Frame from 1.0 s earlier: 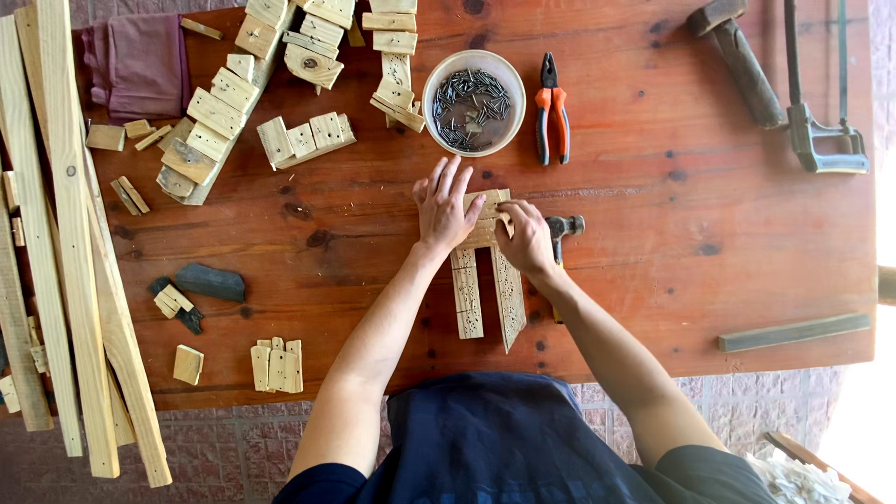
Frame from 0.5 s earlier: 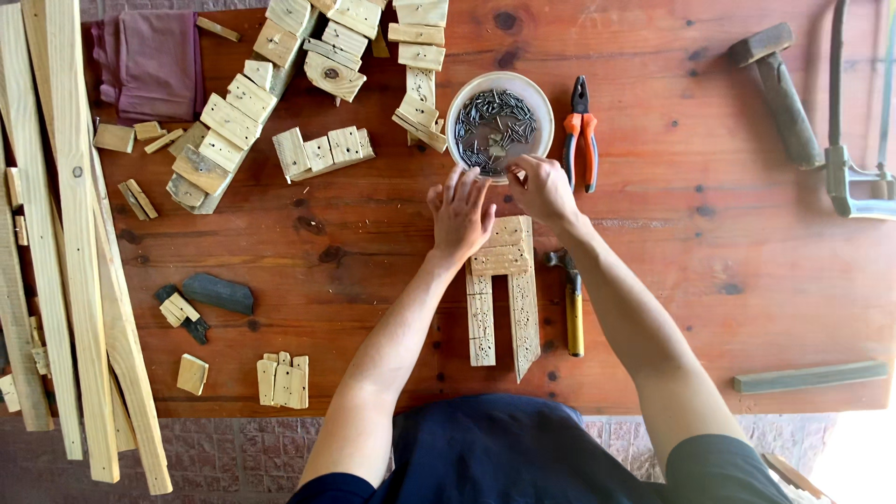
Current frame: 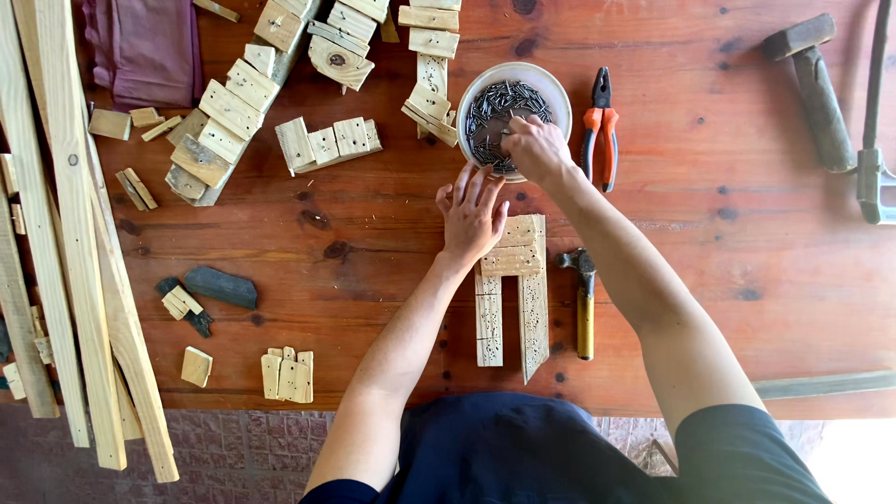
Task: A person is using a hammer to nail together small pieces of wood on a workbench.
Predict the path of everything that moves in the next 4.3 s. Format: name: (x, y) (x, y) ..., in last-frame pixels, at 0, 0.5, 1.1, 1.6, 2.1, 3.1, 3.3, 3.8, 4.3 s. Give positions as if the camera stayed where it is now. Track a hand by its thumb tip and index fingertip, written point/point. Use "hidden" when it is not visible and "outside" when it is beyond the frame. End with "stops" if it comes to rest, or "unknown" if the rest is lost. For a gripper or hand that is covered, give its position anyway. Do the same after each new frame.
small metal nail: hidden (497, 144) (515, 139) (511, 277) (493, 268) (501, 289) (500, 286) (496, 280) (493, 273)
left hand: (503, 202)/(503, 180) (508, 203)/(503, 181) (507, 208)/(499, 178) (497, 295)/(473, 260) (493, 283)/(475, 256) (500, 292)/(477, 258) (546, 326)/(543, 300) (567, 342)/(589, 323) (499, 286)/(494, 274)
right hand: (515, 150)/(511, 154) (512, 154)/(514, 163) (521, 141)/(520, 140) (515, 279)/(518, 268) (498, 266)/(496, 266) (503, 301)/(501, 291) (562, 338)/(574, 325) (575, 318)/(593, 305) (577, 319)/(590, 321)

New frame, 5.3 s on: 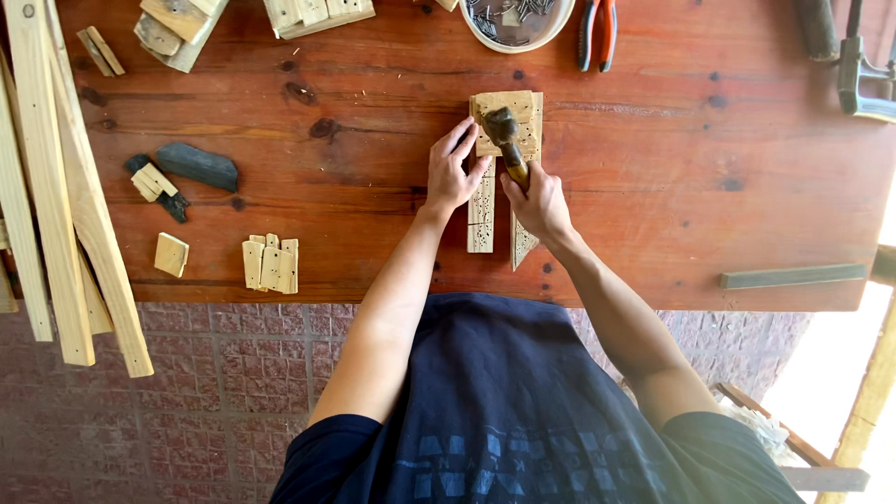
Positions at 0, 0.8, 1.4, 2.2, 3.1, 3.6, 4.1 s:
ball-peen hammer with yellow handle: (512, 154) (521, 161) (507, 163) (576, 183) (584, 184) stops
left hand: (490, 158)/(478, 124) (489, 147)/(481, 125) (460, 148)/(469, 127) (481, 138)/(466, 122) (486, 141)/(476, 127) (496, 152)/(486, 124) (503, 183)/(465, 143)
right hand: (505, 179)/(521, 184) (512, 184)/(527, 190) (502, 188)/(519, 195) (561, 202)/(586, 186) (527, 166)/(545, 141) (517, 154)/(533, 131) (524, 185)/(547, 158)

